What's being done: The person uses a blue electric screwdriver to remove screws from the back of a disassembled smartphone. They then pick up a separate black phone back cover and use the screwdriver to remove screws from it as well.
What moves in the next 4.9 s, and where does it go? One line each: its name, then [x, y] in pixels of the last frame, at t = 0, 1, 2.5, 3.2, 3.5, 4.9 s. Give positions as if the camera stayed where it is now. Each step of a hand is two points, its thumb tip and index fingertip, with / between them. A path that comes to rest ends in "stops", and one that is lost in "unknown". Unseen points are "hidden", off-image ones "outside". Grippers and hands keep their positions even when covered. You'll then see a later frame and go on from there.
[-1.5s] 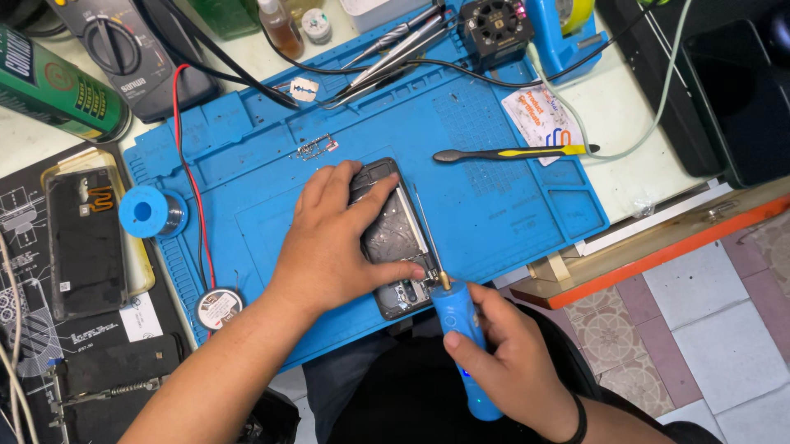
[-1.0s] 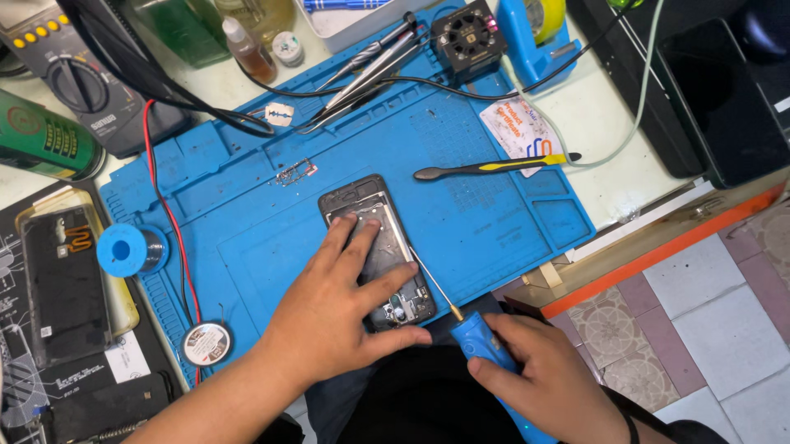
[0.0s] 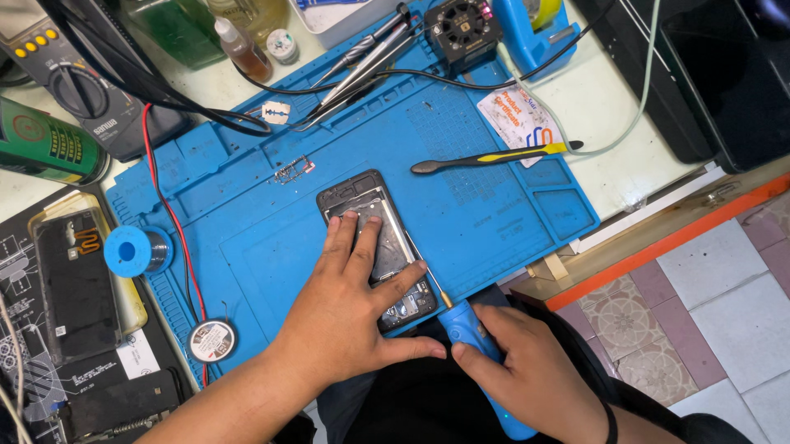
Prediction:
blue electric screwdriver: [479, 354] [475, 356] [464, 323] [462, 321] [458, 315] [449, 298]
left hand: [439, 360]/[421, 267] [437, 365]/[421, 270] [445, 344]/[417, 251] [445, 335]/[414, 249] [443, 332]/[412, 247] [444, 314]/[405, 232]
right hand: [459, 351]/[461, 328] [457, 354]/[457, 328] [438, 330]/[460, 284] [436, 326]/[460, 291] [432, 320]/[455, 286] [429, 301]/[449, 284]

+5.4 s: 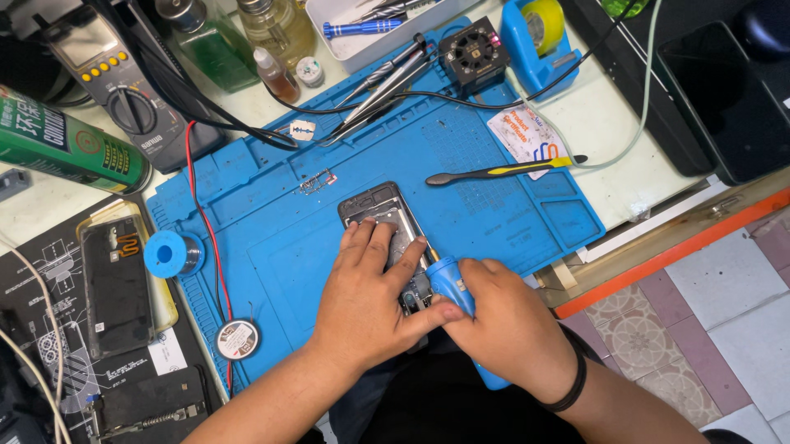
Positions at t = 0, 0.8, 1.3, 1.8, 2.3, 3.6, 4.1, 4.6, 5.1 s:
blue electric screwdriver: [459, 303] [457, 299] [458, 299] [462, 306] [465, 308] [471, 327] [465, 318] [464, 314] [472, 326]
right hand: [441, 304]/[462, 288] [442, 301]/[458, 280] [444, 302]/[460, 285] [442, 307]/[462, 288] [448, 309]/[465, 293] [449, 323]/[465, 307] [446, 316]/[462, 298] [444, 313]/[464, 298] [449, 320]/[469, 312]

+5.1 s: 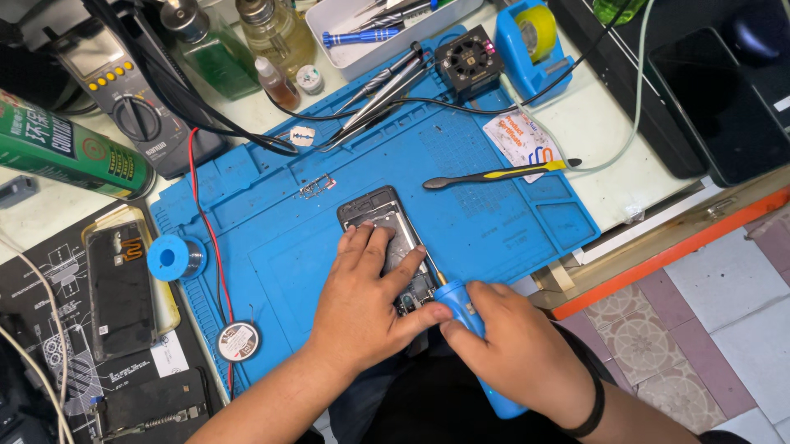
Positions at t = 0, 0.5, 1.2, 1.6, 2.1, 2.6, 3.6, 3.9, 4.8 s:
blue electric screwdriver: [470, 328] [473, 344] [487, 363] [488, 366] [490, 365] [482, 355] [478, 328] [458, 301] [515, 427]
left hand: [449, 316]/[418, 252] [446, 334]/[423, 266] [446, 346]/[428, 274] [447, 345]/[426, 271] [450, 346]/[429, 272] [450, 336]/[421, 264] [450, 307]/[418, 247] [447, 300]/[418, 241] outside/[432, 438]
right hand: [448, 322]/[468, 315] [453, 346]/[465, 286] [464, 365]/[475, 303] [464, 368]/[477, 316] [466, 366]/[475, 328] [460, 351]/[472, 322] [449, 319]/[475, 310] [431, 291]/[467, 286] outside/[494, 430]

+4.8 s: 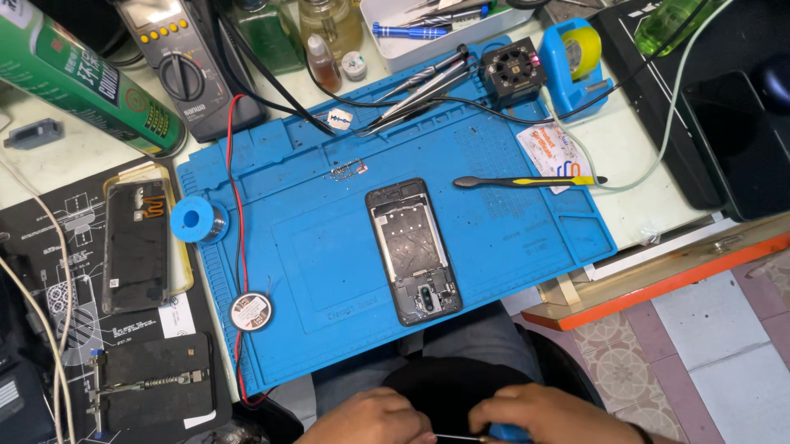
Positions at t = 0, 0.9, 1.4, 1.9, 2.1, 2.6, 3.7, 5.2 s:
blue electric screwdriver: [506, 433] [535, 390] [578, 323] [556, 334] [565, 338] [607, 371] [595, 273] [579, 275]
disassembled black smartphone: [413, 252] [413, 252] [413, 252] [413, 252] [413, 252] [417, 246] [394, 251] [391, 254]
left hand: outside/[422, 435] [295, 432]/[290, 431] [243, 429]/[216, 427] [377, 416]/[376, 384] [403, 286]/[428, 256] [414, 261]/[440, 243] [468, 295]/[404, 244] [477, 330]/[438, 275]
right hand: outside/[484, 434] [517, 373]/[512, 371] [553, 278]/[543, 289] [538, 308]/[511, 282] [548, 308]/[521, 284] [596, 344]/[576, 316] [574, 299]/[556, 254] [564, 302]/[548, 256]

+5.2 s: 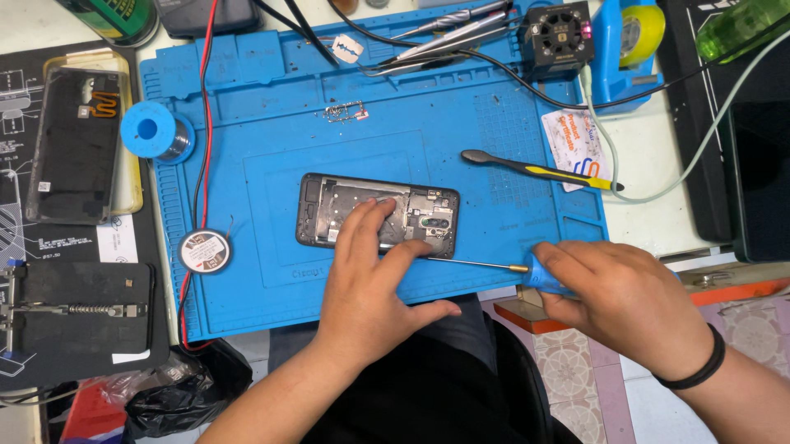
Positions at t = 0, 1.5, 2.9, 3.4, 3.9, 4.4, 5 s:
blue electric screwdriver: [568, 277] [589, 289] [593, 286] [583, 283] [587, 282] [578, 280] [589, 282]
disassembled black smartphone: [378, 217] [396, 223] [387, 222] stops
left hand: [451, 313]/[423, 249] [462, 317]/[432, 248] [425, 296]/[402, 240] [437, 286]/[406, 235] [437, 288]/[406, 238] stops
right hand: [544, 301]/[541, 252] [566, 312]/[565, 256] [566, 311]/[565, 256] [558, 308]/[552, 252] [563, 307]/[554, 249] [550, 308]/[544, 248] [565, 312]/[560, 253]

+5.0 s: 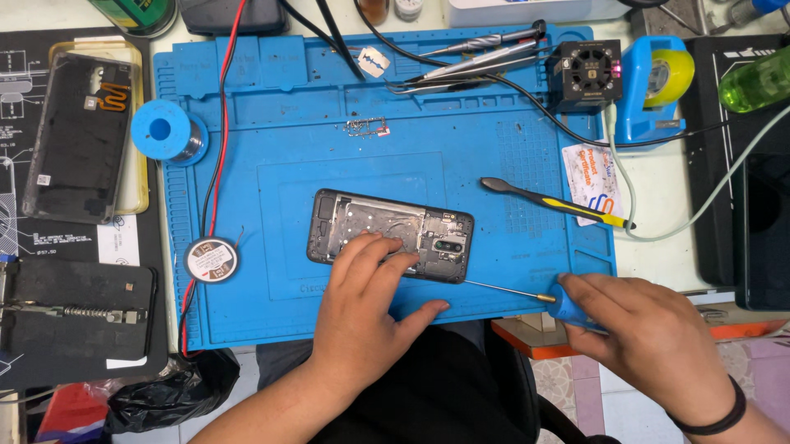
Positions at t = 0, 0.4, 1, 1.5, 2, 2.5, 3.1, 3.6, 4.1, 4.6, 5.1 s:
blue electric screwdriver: [590, 308] [602, 298] [608, 269] [603, 269] [594, 270] [569, 298] [567, 301] [564, 300] [556, 296] [545, 296] [546, 299]
left hand: [440, 307]/[414, 258] [440, 308]/[414, 257] [464, 295]/[413, 232] [460, 292]/[406, 232] [458, 295]/[407, 233] [397, 290]/[383, 243] [407, 289]/[378, 235] [397, 273]/[377, 235] stops
right hand: [564, 335]/[565, 278] [582, 328]/[576, 270] [587, 302]/[573, 252] [582, 305]/[566, 252] [575, 305]/[554, 254] [543, 322]/[535, 260] [537, 323]/[530, 266] [539, 321]/[533, 271] [533, 316]/[527, 264] [522, 315]/[521, 266] [520, 319]/[519, 270]

